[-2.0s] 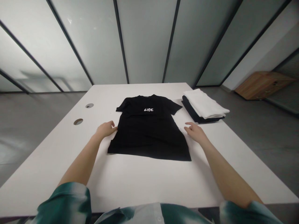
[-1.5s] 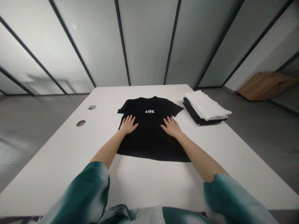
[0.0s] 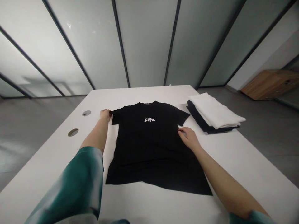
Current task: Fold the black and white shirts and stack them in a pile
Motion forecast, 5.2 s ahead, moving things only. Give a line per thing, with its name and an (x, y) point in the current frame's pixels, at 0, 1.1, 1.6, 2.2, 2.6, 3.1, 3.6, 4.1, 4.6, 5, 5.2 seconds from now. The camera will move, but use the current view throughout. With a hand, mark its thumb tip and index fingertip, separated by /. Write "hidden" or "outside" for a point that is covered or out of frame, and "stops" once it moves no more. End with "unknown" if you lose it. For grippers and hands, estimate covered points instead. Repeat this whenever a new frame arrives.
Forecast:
left hand: (112, 110)/(110, 109) (113, 116)/(113, 116) (133, 106)/(136, 108) (132, 119)/(131, 120) (131, 117)/(131, 118) (132, 106)/(134, 105) (130, 104)/(129, 103) (131, 122)/(127, 119) (121, 126)/(122, 124) (135, 123)/(132, 115) (136, 124)/(132, 118)

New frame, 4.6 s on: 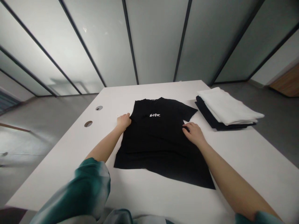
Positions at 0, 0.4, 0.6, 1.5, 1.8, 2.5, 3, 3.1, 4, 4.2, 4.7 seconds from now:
left hand: (128, 120)/(129, 118) (142, 118)/(139, 110) (142, 119)/(139, 113) (151, 126)/(149, 120) (151, 127)/(149, 120) unknown
right hand: (183, 128)/(181, 127) (183, 128)/(181, 127) (183, 128)/(181, 127) (192, 113)/(194, 112) (186, 112)/(196, 111) (194, 107)/(194, 104) (167, 107)/(167, 108) (165, 110)/(165, 111) (170, 106)/(170, 108) (169, 109)/(171, 110) (176, 120)/(175, 116)

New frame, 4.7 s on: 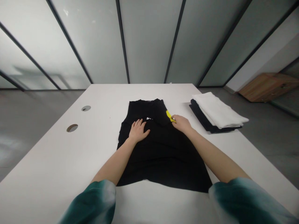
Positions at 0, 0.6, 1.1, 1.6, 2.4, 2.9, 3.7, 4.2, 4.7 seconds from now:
left hand: (149, 130)/(146, 123) (149, 130)/(145, 122) (149, 130)/(146, 123) (150, 130)/(146, 123) (150, 130)/(146, 123) (148, 129)/(145, 121) (147, 119)/(140, 113) (146, 114)/(140, 108) (143, 129)/(140, 123)
right hand: (173, 122)/(171, 119) (182, 120)/(180, 121) (165, 104)/(166, 105) (171, 102)/(170, 104) (173, 106)/(174, 103) (176, 129)/(178, 121) (158, 118)/(164, 113) (159, 113)/(164, 108) (164, 126)/(163, 121)

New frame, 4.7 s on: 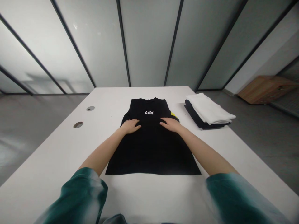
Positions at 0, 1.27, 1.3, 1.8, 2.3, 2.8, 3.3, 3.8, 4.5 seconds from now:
black printed T-shirt: (150, 133) (150, 133) (150, 132) (149, 116) (150, 115) (150, 122) (150, 123) (150, 123) (150, 128)
left hand: (140, 126)/(139, 121) (126, 138)/(128, 131) (126, 140)/(129, 133) (120, 113)/(126, 112) (125, 123)/(121, 118) (121, 133)/(121, 119) (128, 118)/(132, 119) (128, 117)/(128, 117) (125, 114)/(127, 115)
right hand: (160, 123)/(160, 119) (179, 141)/(177, 135) (180, 143)/(177, 137) (181, 112)/(175, 113) (176, 125)/(178, 121) (183, 134)/(180, 131) (175, 118)/(172, 120) (170, 119)/(169, 117) (175, 113)/(173, 113)

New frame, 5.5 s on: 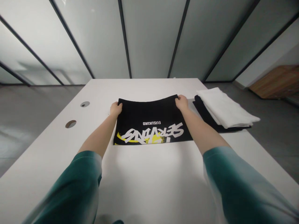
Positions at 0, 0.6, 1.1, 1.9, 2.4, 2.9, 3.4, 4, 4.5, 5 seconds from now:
black printed T-shirt: (150, 123) (150, 123) (150, 123) (150, 123) (150, 123) (151, 121) (151, 122) (154, 128) (157, 106) (156, 116)
left hand: (121, 104)/(121, 106) (137, 126)/(132, 117) (137, 129)/(134, 119) (137, 129)/(133, 119) (147, 109)/(145, 104) (152, 107)/(149, 104) (151, 107)/(150, 105) (146, 106)/(145, 107) (139, 83)/(139, 81) (138, 121)/(138, 116)
right hand: (176, 99)/(174, 99) (170, 126)/(172, 118) (169, 129)/(171, 121) (171, 129)/(172, 121) (168, 148)/(166, 147) (157, 141)/(156, 141) (152, 137)/(151, 140) (168, 137)/(167, 138) (189, 97)/(189, 98) (182, 122)/(182, 120)

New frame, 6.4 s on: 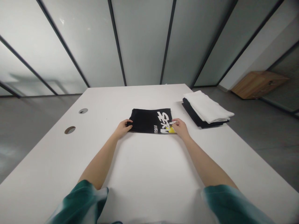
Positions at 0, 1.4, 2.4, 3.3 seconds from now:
left hand: (132, 126)/(133, 123) (140, 126)/(141, 122) (135, 125)/(136, 123) (127, 121)/(128, 122)
right hand: (173, 125)/(171, 122) (159, 129)/(157, 121) (165, 125)/(163, 124) (166, 124)/(170, 123)

